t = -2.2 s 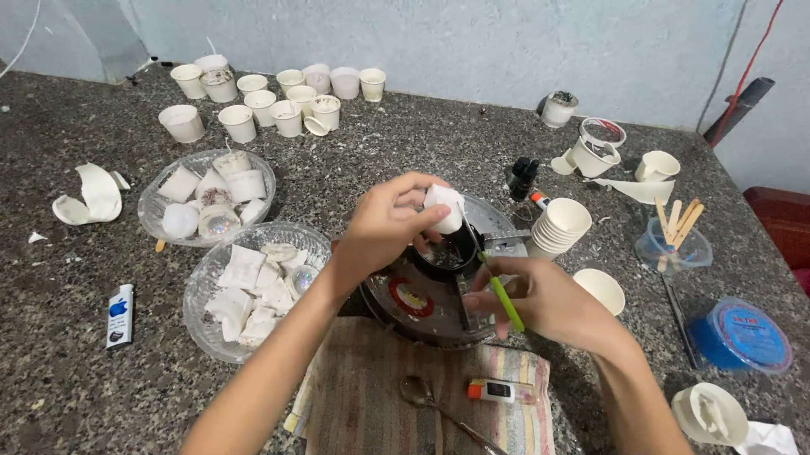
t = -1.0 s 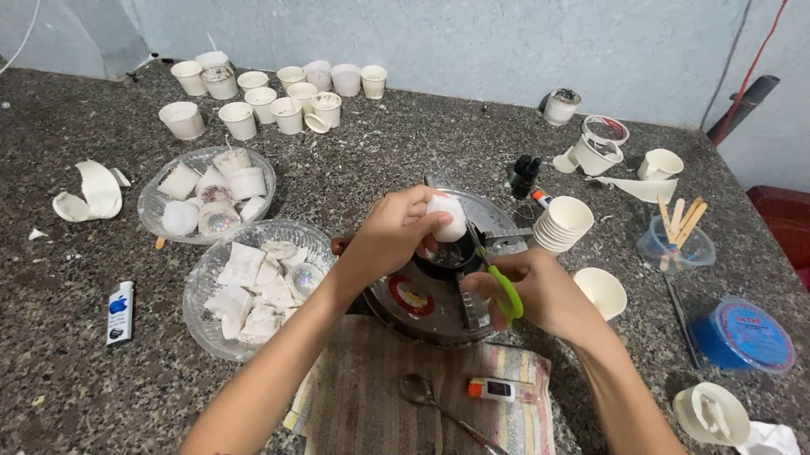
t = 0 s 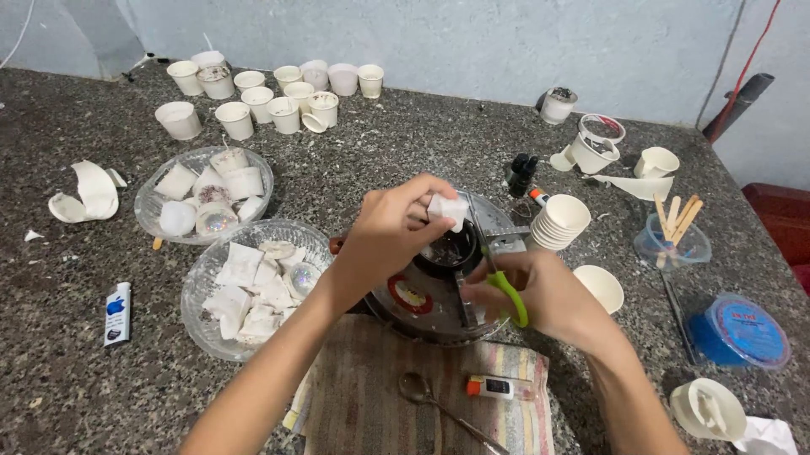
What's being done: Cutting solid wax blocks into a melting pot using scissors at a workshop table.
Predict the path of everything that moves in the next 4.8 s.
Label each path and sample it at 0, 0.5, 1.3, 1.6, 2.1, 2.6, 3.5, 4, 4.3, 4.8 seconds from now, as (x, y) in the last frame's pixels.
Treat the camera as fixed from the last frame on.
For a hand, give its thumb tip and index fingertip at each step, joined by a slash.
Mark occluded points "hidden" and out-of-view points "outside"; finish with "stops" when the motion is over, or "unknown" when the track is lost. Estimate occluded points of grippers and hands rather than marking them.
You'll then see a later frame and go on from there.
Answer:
green-handled scissors: (494, 272) (515, 263) (500, 271) (493, 273) (482, 264) stops
right hand: (467, 285)/(470, 298) (491, 276)/(491, 252) (458, 291)/(461, 266) (466, 288)/(467, 291) (451, 272)/(469, 293) (442, 271)/(468, 290) (453, 270)/(467, 296) (450, 273)/(466, 296) stops

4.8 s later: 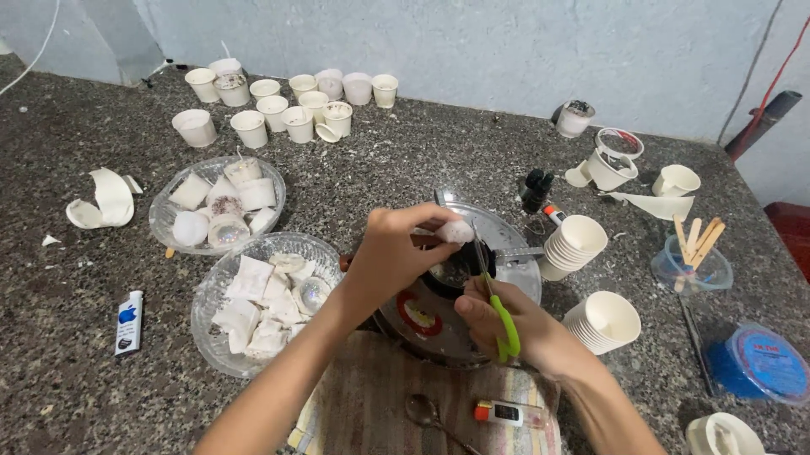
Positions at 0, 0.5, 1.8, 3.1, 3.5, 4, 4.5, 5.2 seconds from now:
left hand: (460, 244)/(457, 227) (466, 244)/(461, 227) (462, 245)/(460, 226) (468, 241)/(467, 223) (469, 238)/(465, 221) (458, 239)/(459, 217) (463, 239)/(464, 217) (473, 243)/(474, 223)
right hand: (458, 299)/(480, 317) (468, 292)/(472, 313) (459, 307)/(485, 319) (449, 300)/(473, 317) (450, 298)/(476, 315) (455, 296)/(479, 316) (463, 315)/(465, 323) (454, 320)/(472, 323)

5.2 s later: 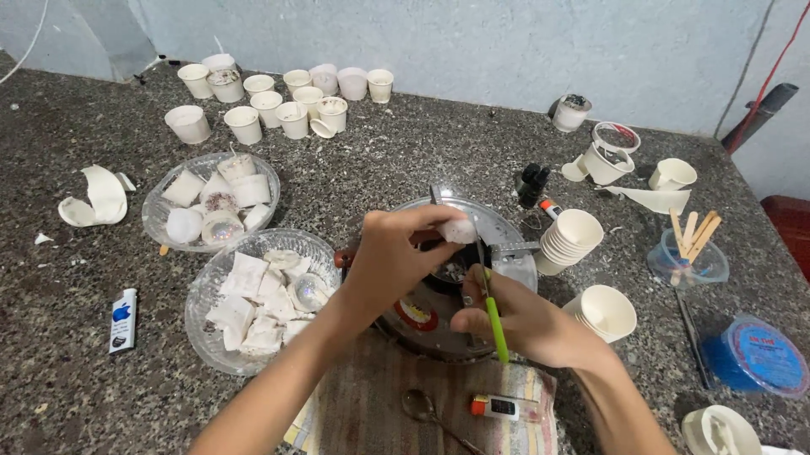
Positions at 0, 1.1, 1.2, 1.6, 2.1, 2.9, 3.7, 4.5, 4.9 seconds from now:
white wax block: (458, 231) (456, 222) (455, 223) (453, 223) (443, 219) (445, 217) (454, 230) (448, 225) (448, 222)
left hand: (467, 237)/(467, 217) (466, 229)/(455, 205) (463, 227)/(453, 208) (456, 224)/(450, 209) (447, 218)/(440, 199) (450, 225)/(447, 202) (459, 231)/(458, 221) (455, 225)/(449, 233) (457, 223)/(450, 201)
right hand: (448, 315)/(466, 317) (455, 317)/(452, 296) (445, 322)/(457, 285) (443, 303)/(465, 294) (441, 291)/(464, 312) (456, 280)/(468, 306) (443, 299)/(455, 291) (459, 272)/(475, 301) (461, 274)/(442, 298)

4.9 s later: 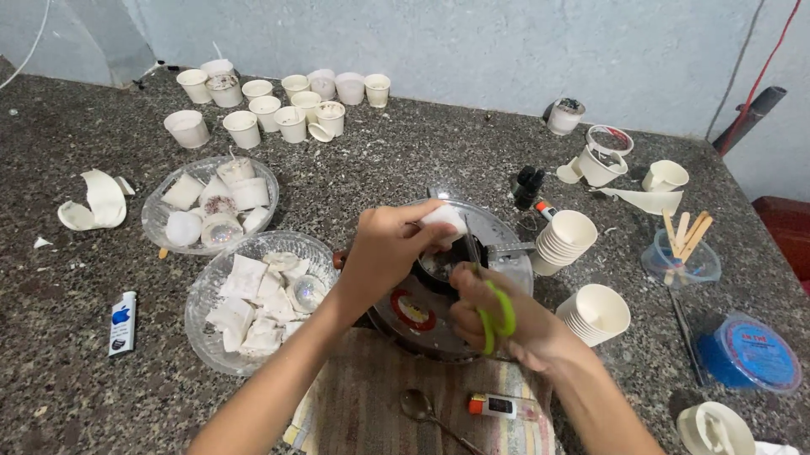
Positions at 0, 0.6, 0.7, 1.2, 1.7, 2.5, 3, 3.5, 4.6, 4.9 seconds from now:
green-handled scissors: (482, 279) (481, 292) (482, 291) (484, 284) (487, 279) (480, 298) (478, 287) (483, 285) stops
right hand: (459, 274)/(440, 298) (440, 315)/(441, 288) (439, 305)/(443, 290) (454, 284)/(454, 304) (471, 269)/(457, 298) (433, 338)/(445, 270) (439, 292)/(457, 310) (454, 280)/(452, 299) (443, 298)/(452, 305) (446, 288)/(454, 302)

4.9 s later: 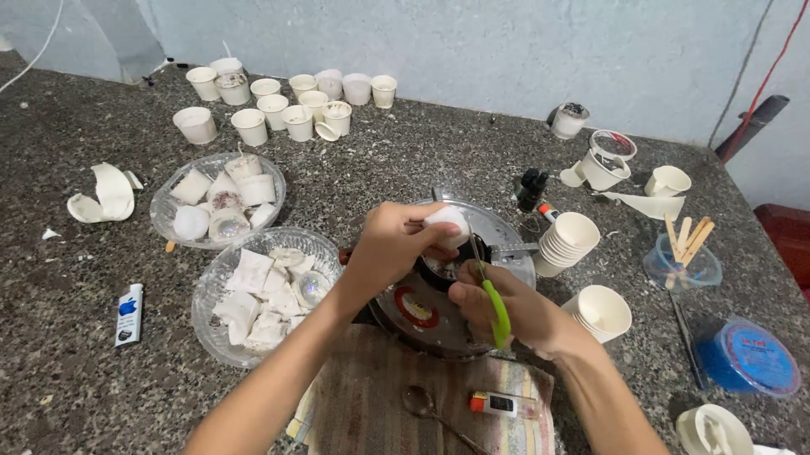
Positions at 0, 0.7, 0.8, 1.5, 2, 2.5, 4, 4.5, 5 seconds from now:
left hand: (467, 228)/(457, 205) (477, 224)/(465, 205) (476, 223)/(464, 207) (474, 224)/(462, 204) (453, 216)/(454, 222) (457, 219)/(465, 218) (448, 222)/(457, 213) stops
right hand: (451, 286)/(458, 300) (459, 303)/(444, 303) (457, 315)/(450, 293) (447, 285)/(459, 321) (447, 291)/(465, 305) (454, 303)/(442, 283) (437, 290)/(460, 299) (444, 301)/(424, 276) (439, 297)/(454, 306)

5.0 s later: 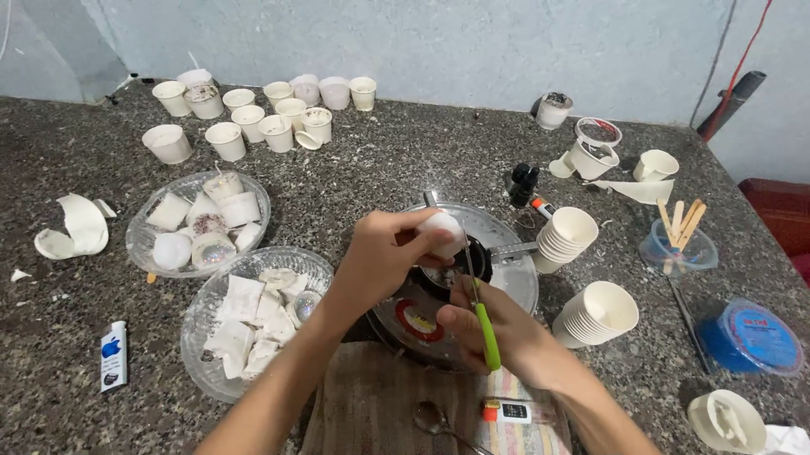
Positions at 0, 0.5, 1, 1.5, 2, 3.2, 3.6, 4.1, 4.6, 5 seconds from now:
left hand: (446, 233)/(445, 217) (443, 232)/(441, 213) (448, 234)/(445, 219) (448, 232)/(446, 218) (449, 234)/(443, 214) (447, 233)/(441, 225) (450, 234)/(450, 214) (447, 235)/(456, 231) stops
right hand: (441, 310)/(456, 317) (446, 313)/(456, 322) (436, 311)/(459, 320) (441, 302)/(463, 317) (444, 309)/(455, 322) (445, 300)/(456, 321) (443, 317)/(454, 320) (428, 315)/(444, 304) (444, 299)/(454, 317) (447, 313)/(450, 322)

